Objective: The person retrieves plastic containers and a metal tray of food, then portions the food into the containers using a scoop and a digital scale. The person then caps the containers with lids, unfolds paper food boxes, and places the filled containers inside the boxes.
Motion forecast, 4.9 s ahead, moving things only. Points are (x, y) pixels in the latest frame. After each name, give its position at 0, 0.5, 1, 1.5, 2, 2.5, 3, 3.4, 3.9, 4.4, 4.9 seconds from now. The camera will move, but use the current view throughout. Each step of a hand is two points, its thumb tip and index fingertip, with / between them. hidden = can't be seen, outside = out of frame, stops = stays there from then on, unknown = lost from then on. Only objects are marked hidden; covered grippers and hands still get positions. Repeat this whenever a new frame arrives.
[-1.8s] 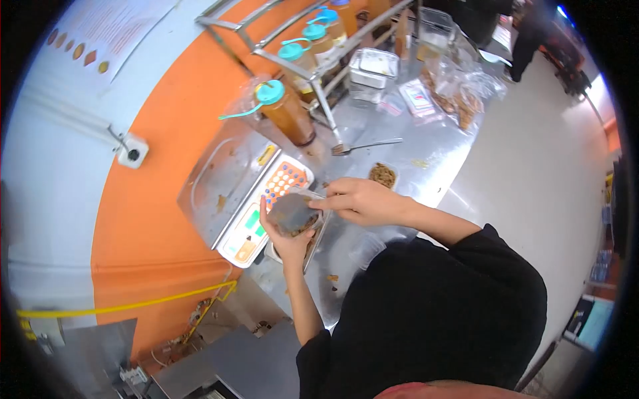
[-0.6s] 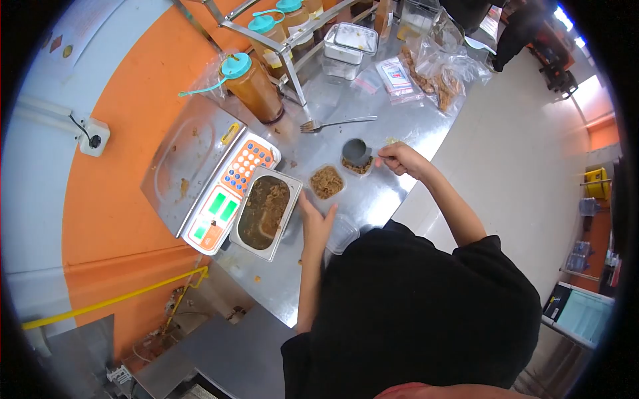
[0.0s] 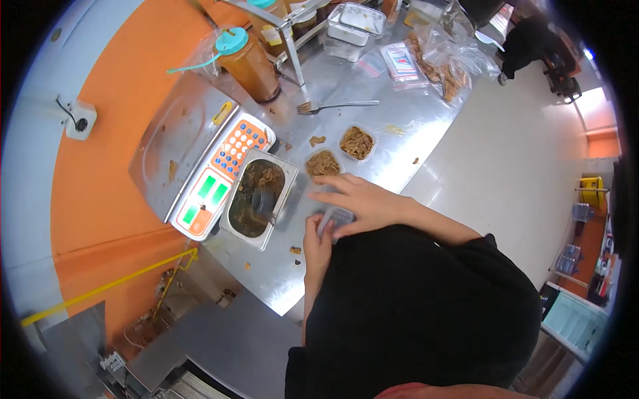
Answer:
clear plastic lid: hidden hidden hidden hidden (326, 204) (319, 166) stops
clear plastic lid: hidden hidden hidden hidden hidden hidden hidden hidden (310, 207) (350, 194) (360, 142)
stack of clear plastic lids: (335, 223) (330, 225) (331, 196) (338, 195) (358, 189) (368, 160) (363, 162) (345, 187) (351, 192) (356, 210) (353, 206)
scrap of meat: (318, 141) (316, 141) (355, 137) hidden hidden hidden hidden hidden hidden hidden hidden
left hand: (330, 223)/(324, 219) (320, 218)/(318, 216) (322, 198)/(319, 191) (328, 190)/(326, 178) (306, 201)/(319, 182) (313, 160)/(307, 147) (318, 161)/(307, 151) (324, 180)/(335, 166) (312, 201)/(303, 183) (335, 186)/(345, 171) (339, 170)/(322, 139)
right hand: (334, 221)/(314, 188) (327, 137)/(324, 132) (361, 144)/(356, 134) (356, 221)/(335, 168) (363, 218)/(341, 166) (369, 188)/(358, 141) (367, 191)/(357, 142) (351, 215)/(334, 164) (358, 216)/(339, 173) (354, 219)/(340, 166) (372, 160)/(338, 127)

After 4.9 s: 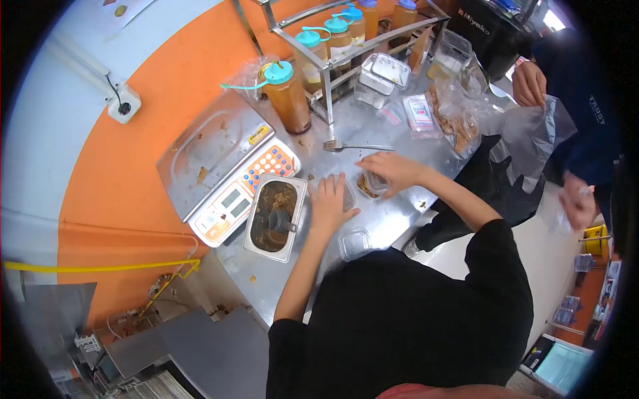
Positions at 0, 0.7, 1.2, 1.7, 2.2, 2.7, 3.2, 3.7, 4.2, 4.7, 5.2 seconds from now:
small clear tub of shredded meat: (340, 197) (334, 222) (330, 228) (326, 240) (326, 240) (328, 241) (369, 257) (516, 261) (556, 278) (581, 212) (586, 173)
small clear tub of shredded meat: (372, 184) (366, 203) (363, 193) (366, 202) (364, 202) (366, 200) (412, 237) (525, 287) (549, 294) (582, 225) (589, 185)
clear plastic lid: (340, 196) (334, 221) (330, 227) (326, 239) (326, 239) (328, 240) (370, 256) (515, 259) (556, 278) (581, 212) (586, 173)
clear plastic lid: (375, 181) (364, 199) (362, 189) (363, 198) (362, 199) (365, 198) (417, 235) (532, 290) (553, 295) (584, 224) (590, 184)
stack of clear plastic lids: (354, 243) (354, 243) (354, 243) (371, 237) (363, 233) (326, 273) (358, 291) (504, 286) (556, 283) (579, 216) hidden
left hand: (354, 204)/(343, 173) (353, 235)/(348, 220) (349, 232)/(342, 224) (366, 243)/(362, 224) (363, 241)/(361, 233) (334, 241)/(312, 236) (374, 252)/(361, 248) (518, 249)/(513, 258) (562, 277)/(557, 273) (582, 206)/(577, 208) (589, 169)/(586, 169)
right hand: (384, 198)/(358, 165) (366, 216)/(355, 199) (354, 203)/(354, 178) (364, 214)/(350, 187) (363, 212)/(349, 199) (354, 198)/(360, 176) (410, 237)/(420, 229) (533, 288)/(526, 279) (554, 281)/(550, 276) (583, 213)/(579, 211) (588, 173)/(584, 178)

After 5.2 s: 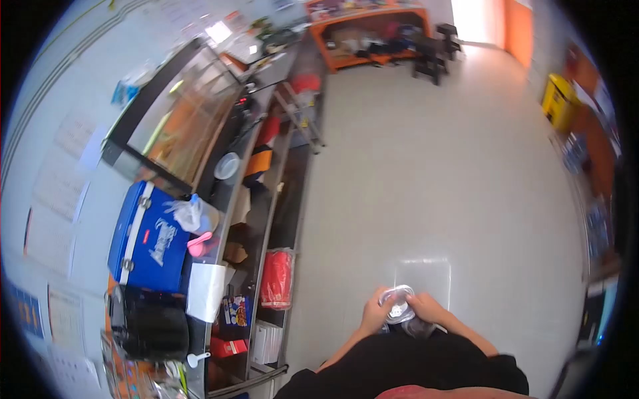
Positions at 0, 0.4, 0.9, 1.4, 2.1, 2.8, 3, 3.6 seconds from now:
small clear tub of shredded meat: (397, 304) (364, 171) (375, 77) (342, 48) (315, 36) (277, 58) (277, 58) hidden
small clear tub of shredded meat: (420, 325) (411, 171) (367, 88) (342, 53) (321, 40) (281, 45) (282, 46) hidden
clear plastic lid: (397, 303) (364, 171) (375, 77) (342, 48) (315, 36) (277, 59) (277, 59) hidden
clear plastic lid: (420, 325) (411, 171) (366, 88) (342, 53) (321, 39) (281, 45) (282, 47) hidden
left hand: (395, 296)/(391, 295) (364, 164)/(364, 170) (376, 71)/(381, 78) (341, 46)/(343, 48) (314, 33)/(316, 36) (290, 55)/(289, 59) (306, 62)/(307, 66) (340, 90)/(344, 95)
right hand: (407, 296)/(409, 306) (405, 164)/(409, 176) (389, 85)/(394, 92) (343, 51)/(347, 58) (323, 38)/(325, 44) (289, 48)/(286, 47) (309, 58)/(306, 61) (307, 94)/(304, 95)

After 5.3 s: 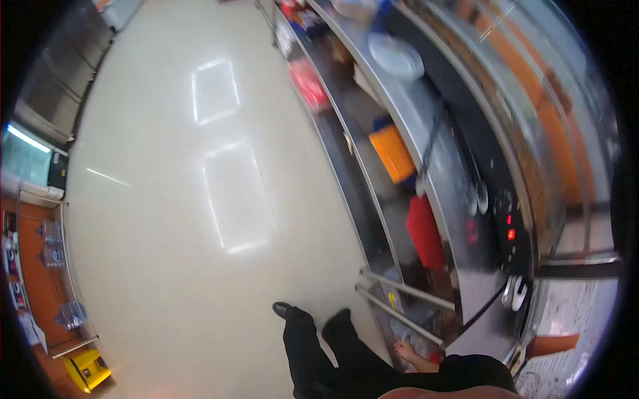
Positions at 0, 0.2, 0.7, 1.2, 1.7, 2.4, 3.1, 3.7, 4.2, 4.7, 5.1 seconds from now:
blue paper food box: hidden hidden hidden hidden hidden hidden hidden hidden (284, 34) (262, 23) (258, 20)
stack of flat blue printed boxes: hidden (302, 21) (302, 21) (302, 21) (297, 21) hidden hidden (288, 24) (276, 18) (267, 25) (264, 23)
left hand: outside (267, 364)/(269, 365) (198, 119)/(202, 121) (196, 116)/(197, 123) (207, 29)/(209, 33) (293, 36)/(297, 34) (296, 35)/(300, 33) (293, 27)/(297, 26) (275, 21)/(276, 22) (265, 22)/(261, 22) (257, 21)/(257, 21)
right hand: (391, 351)/(389, 352) (385, 314)/(385, 317) (326, 175)/(329, 180) (285, 15)/(289, 15) (300, 23)/(305, 23) (290, 30)/(294, 32) (290, 13)/(293, 16) (295, 17)/(296, 21) (298, 27)/(296, 31) (269, 7)/(278, 22) (269, 6)/(276, 16)

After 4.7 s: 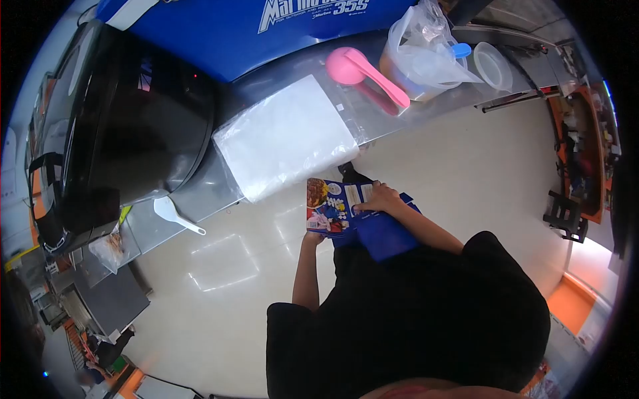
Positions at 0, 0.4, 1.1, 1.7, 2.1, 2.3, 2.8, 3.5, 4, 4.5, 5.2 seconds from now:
blue paper food box: (371, 211) (360, 222) (364, 231) (379, 213) (451, 234) (464, 239) (531, 218) (589, 136) (590, 112) (574, 78) (561, 62)
blue paper food box: (386, 236) (381, 245) (383, 250) (400, 246) (450, 277) (456, 279) (536, 244) (583, 164) (594, 143) (588, 97) (589, 87)
stack of flat blue printed boxes: (332, 208) (331, 214) (341, 241) (338, 235) (326, 190) hidden hidden hidden hidden hidden hidden
left hand: (324, 214)/(325, 219) (329, 226)/(330, 225) (343, 226)/(346, 218) (323, 222)/(331, 232) (305, 193)/(307, 196) (305, 168)/(303, 165) (526, 201)/(512, 191) (590, 132)/(592, 125) (590, 103)/(589, 97) (570, 86)/(569, 78) (568, 72)/(559, 59)
right hand: (357, 210)/(378, 189) (352, 210)/(363, 195) (329, 211)/(346, 210) (405, 183)/(407, 199) (487, 216)/(478, 231) (494, 224)/(485, 236) (551, 213)/(545, 224) (584, 140)/(587, 149) (592, 124)/(593, 126) (583, 81)/(582, 79) (581, 79)/(575, 67)

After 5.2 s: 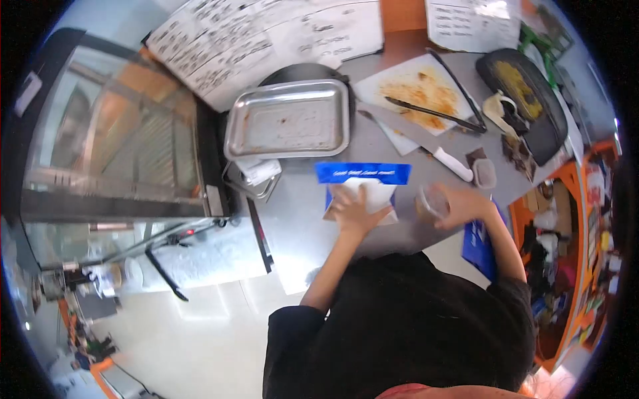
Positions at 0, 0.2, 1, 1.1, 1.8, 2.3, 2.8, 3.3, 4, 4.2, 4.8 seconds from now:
small clear tub of shredded meat: (432, 203) (390, 217) (387, 212) (389, 213) (394, 178) (380, 173) stops
clear plastic lid: (432, 201) (392, 214) (387, 211) (389, 213) (394, 177) (380, 172) stops
blue paper food box: (361, 192) (373, 190) (377, 201) (377, 205) (389, 163) (373, 174) stops
blue paper food box: (483, 242) (454, 255) (448, 235) (448, 239) (437, 225) (443, 257) (451, 226) (435, 205) (465, 227) (464, 230) (462, 214)
white paper receipt: (260, 171) (260, 171) (250, 169) (240, 181) (358, 222) (362, 229) stops
left hand: (390, 210)/(360, 184) (390, 208)/(368, 181) (254, 182)/(244, 181) (245, 195)/(240, 191) (377, 238)/(377, 230) (403, 258)/(393, 231) (449, 280)/(436, 221) (428, 254)/(431, 244) (466, 266)/(459, 221) (463, 269)/(463, 224) (432, 223)/(440, 204)
right hand: (439, 223)/(432, 184) (398, 240)/(391, 199) (393, 244)/(392, 220) (392, 242)/(391, 225) (389, 205)/(387, 198) (434, 195)/(429, 192) (469, 193)/(466, 182) (434, 239)/(447, 201) (457, 251)/(448, 246) (455, 247)/(448, 238) (455, 249)/(453, 240)

